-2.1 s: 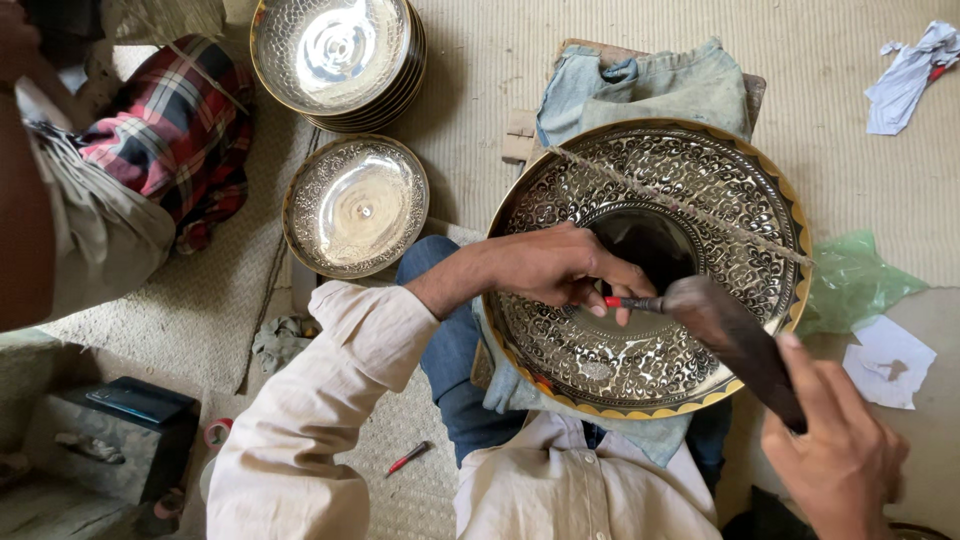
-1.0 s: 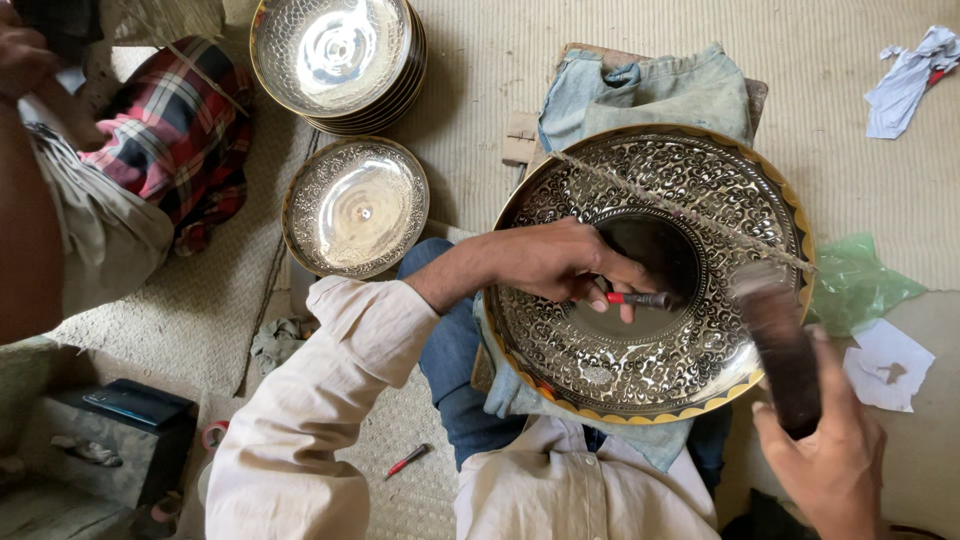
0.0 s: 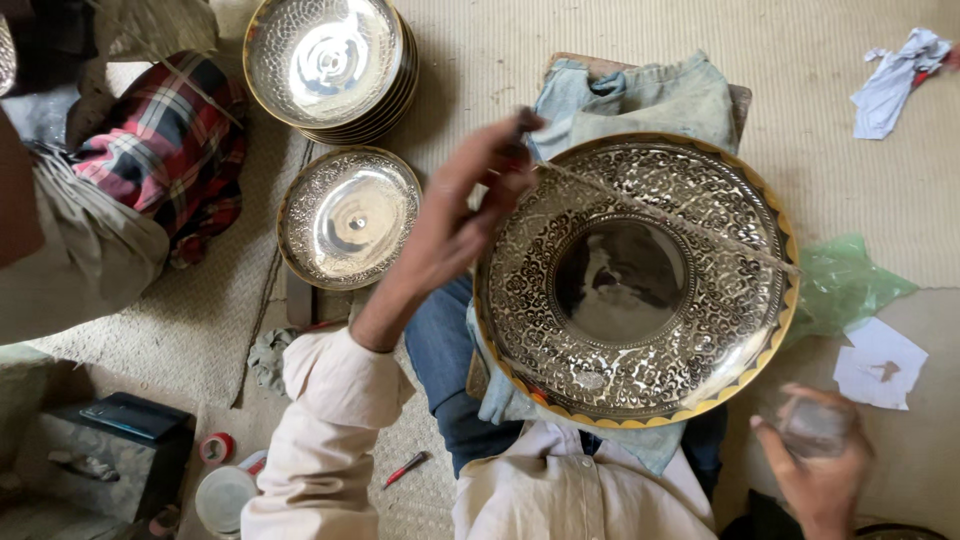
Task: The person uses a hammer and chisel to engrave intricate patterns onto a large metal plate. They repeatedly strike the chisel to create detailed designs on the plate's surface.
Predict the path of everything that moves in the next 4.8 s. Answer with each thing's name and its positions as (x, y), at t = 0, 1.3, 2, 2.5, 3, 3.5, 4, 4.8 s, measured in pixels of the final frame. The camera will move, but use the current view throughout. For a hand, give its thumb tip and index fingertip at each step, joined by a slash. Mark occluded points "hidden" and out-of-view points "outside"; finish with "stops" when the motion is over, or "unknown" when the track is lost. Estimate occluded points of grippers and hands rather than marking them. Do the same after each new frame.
large engraved brass plate: (636, 280) (626, 291) (612, 294) (589, 292) stops
small chisel with red band: (514, 143) (441, 272) (454, 277) (649, 365) (676, 358) stops
dark wooden mallet bar: (811, 426) (720, 486) (720, 486) (712, 476) (959, 383) (891, 321) (801, 335) (811, 316)
left hand: (522, 185)/(537, 130) (460, 266)/(431, 287) (454, 292)/(449, 255) (669, 382)/(650, 343) (691, 378)/(671, 322) (687, 377)/(674, 319) (685, 377)/(672, 321) (686, 383)/(677, 329)
right hand: (763, 422)/(794, 401) (799, 307)/(801, 250) (823, 321)/(807, 285) (705, 479)/(714, 455) (942, 451)/(912, 413) (859, 393)/(925, 286) (864, 400)/(810, 299) (863, 413)/(810, 303)

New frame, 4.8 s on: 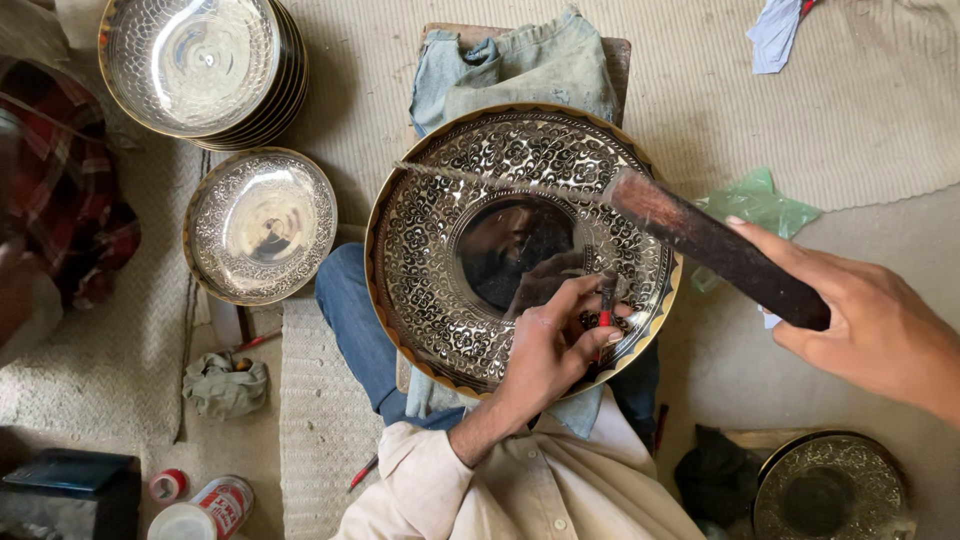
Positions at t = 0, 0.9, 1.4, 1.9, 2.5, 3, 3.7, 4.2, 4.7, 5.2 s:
small chisel with red band: (606, 314) (608, 318) (609, 322) (606, 327) (604, 325) (604, 327) (600, 332) (599, 332) stops
dark wooden mallet bar: (723, 252) (716, 273) (704, 297) (718, 278) (697, 304) (713, 287) (726, 274) (711, 293) (687, 319) (709, 293)
left hand: (615, 334)/(602, 282) (609, 335)/(607, 285) (613, 339)/(609, 288) (609, 344)/(612, 290) (606, 344)/(608, 293) (604, 345)/(610, 296) (604, 352)/(608, 304) (600, 353)/(603, 306) (597, 351)/(600, 305) (593, 351)/(604, 297)
right hand: (780, 336)/(724, 237) (770, 336)/(730, 229) (785, 351)/(728, 262) (767, 350)/(743, 249) (771, 361)/(721, 271) (758, 360)/(737, 261) (752, 359)/(734, 252) (748, 364)/(729, 261) (757, 374)/(709, 284) (740, 370)/(728, 272)

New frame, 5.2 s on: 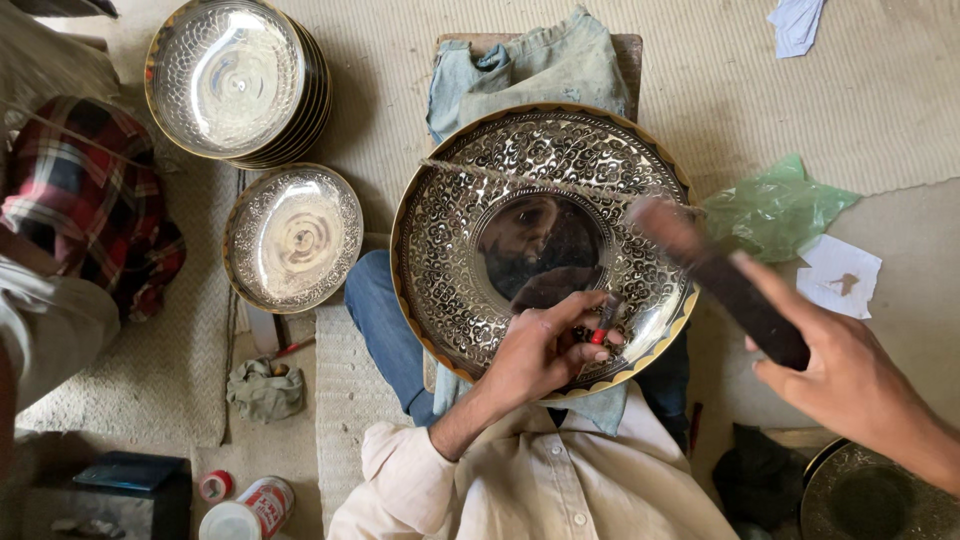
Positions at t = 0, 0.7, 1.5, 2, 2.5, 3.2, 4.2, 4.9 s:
small chisel with red band: (602, 332) (602, 332) (599, 335) (597, 339) (595, 340) (593, 345) (590, 348) (585, 350)
dark wooden mallet bar: (725, 285) (730, 278) (692, 321) (703, 311) (731, 305) (723, 318) (668, 342) (665, 346)
left hand: (603, 348)/(611, 293) (599, 348)/(610, 297) (592, 352)/(608, 305) (597, 357)/(614, 309) (588, 357)/(613, 312) (588, 363)/(614, 318) (579, 365)/(606, 325) (573, 365)/(602, 331)
right hand: (766, 366)/(745, 262) (752, 369)/(728, 268) (747, 384)/(721, 289) (738, 383)/(730, 276) (727, 385)/(735, 280) (701, 394)/(726, 290) (702, 398)/(705, 303) (696, 409)/(696, 320)

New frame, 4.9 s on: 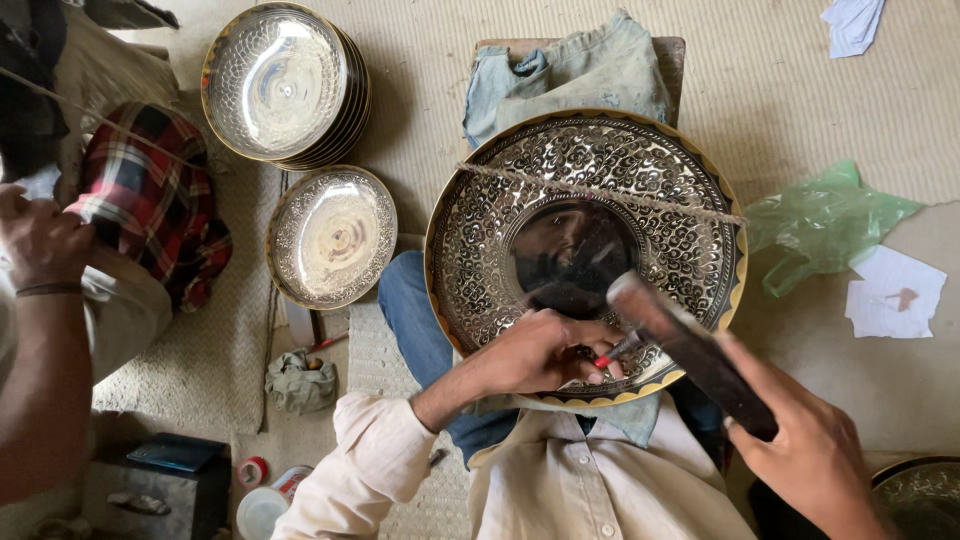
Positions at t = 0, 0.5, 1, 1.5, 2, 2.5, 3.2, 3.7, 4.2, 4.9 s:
small chisel with red band: (607, 359) (602, 356) (600, 354) (600, 358) (599, 362) (593, 357) (585, 358) stops
dark wooden mallet bar: (698, 359) (731, 355) (739, 352) (718, 366) (682, 385) (676, 383) (672, 385) (680, 381) (698, 382) (691, 387)
left hand: (595, 373)/(626, 340) (591, 372)/(627, 335) (595, 381)/(625, 339) (586, 374)/(621, 338) (590, 381)/(618, 357) (579, 380)/(605, 360) (573, 376)/(607, 357) (574, 375)/(613, 356) (572, 381)/(610, 360) (573, 378)/(609, 363)
right hand: (730, 426)/(732, 332) (719, 426)/(758, 329) (717, 437)/(744, 333) (718, 438)/(761, 339) (708, 447)/(728, 349) (698, 451)/(716, 351) (686, 454)/(709, 359) (689, 455)/(717, 359) (685, 456)/(718, 360) (674, 462)/(717, 368)

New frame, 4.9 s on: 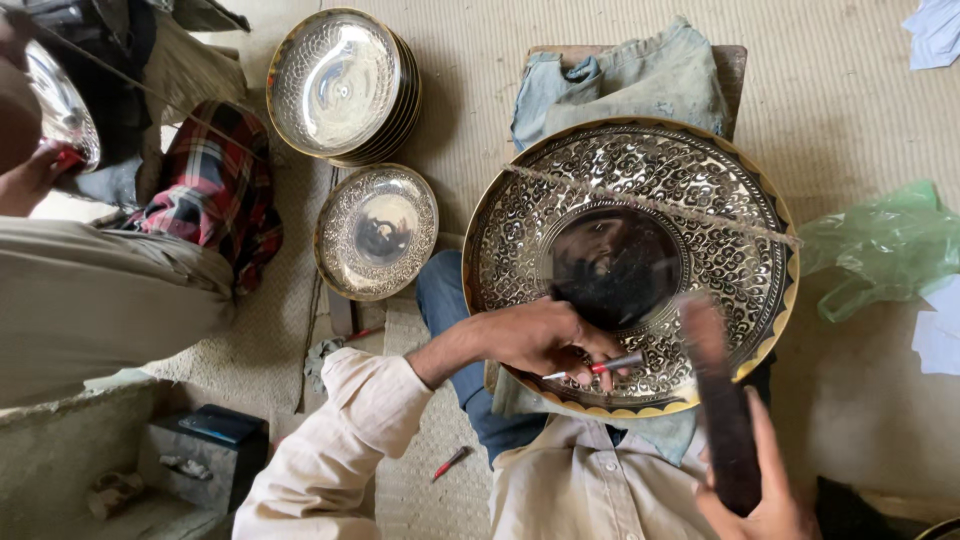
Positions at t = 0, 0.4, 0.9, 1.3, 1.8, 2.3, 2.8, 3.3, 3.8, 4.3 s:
large engraved brass plate: (630, 267) (630, 267) (630, 267) (630, 267) (630, 267) (608, 253) (612, 243) (626, 247) stops
small chisel with red band: (605, 366) (601, 364) (596, 365) (595, 364) (591, 362) (457, 202) (465, 308) (543, 298) (644, 323) (651, 332)
dark wooden mallet bar: (722, 408) (689, 412) (698, 416) (679, 414) (678, 418) (742, 402) (795, 309) (884, 383) (859, 364) (841, 368)
left hand: (595, 384)/(633, 372) (589, 384)/(625, 368) (585, 381)/(622, 370) (580, 385)/(618, 368) (578, 372)/(610, 363) (463, 204)/(442, 215) (472, 307)/(459, 318) (528, 328)/(545, 296) (653, 348)/(652, 299) (654, 355)/(664, 296)
right hand: (697, 484)/(751, 391) (693, 491)/(727, 394) (681, 489)/(721, 398) (685, 489)/(730, 395) (689, 490)/(715, 404) (672, 442)/(722, 392) (713, 352)/(762, 311) (766, 374)/(841, 353) (771, 391)/(817, 366) (786, 421)/(819, 399)

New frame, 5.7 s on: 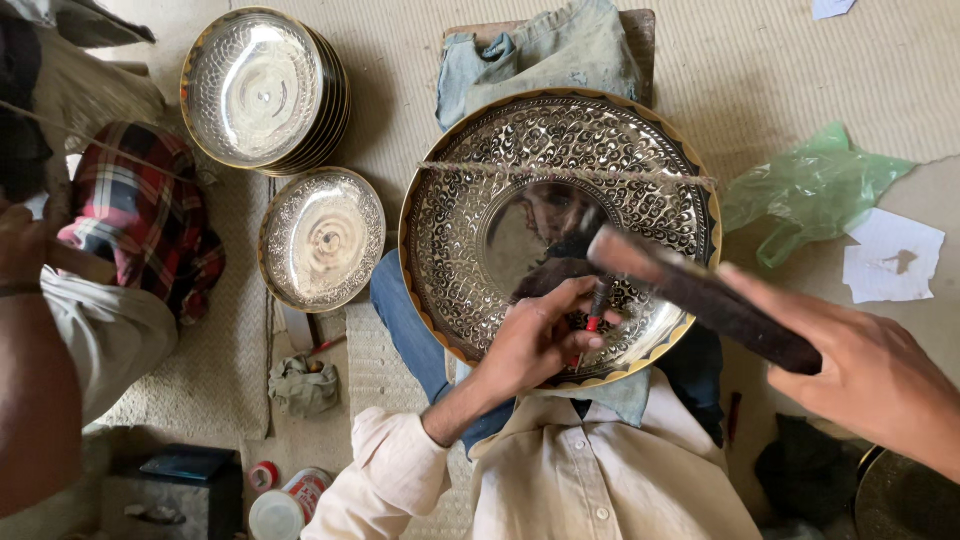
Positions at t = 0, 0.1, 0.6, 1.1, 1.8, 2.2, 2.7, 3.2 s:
dark wooden mallet bar: (708, 300) (743, 267) (737, 274) (729, 287) (704, 302) (731, 282) (718, 291) (693, 322)
right hand: (772, 371)/(734, 267) (764, 362)/(747, 247) (769, 366)/(740, 257) (765, 369)/(755, 252) (757, 373)/(749, 259) (752, 378)/(738, 269) (756, 375)/(745, 266) (748, 380)/(716, 273)

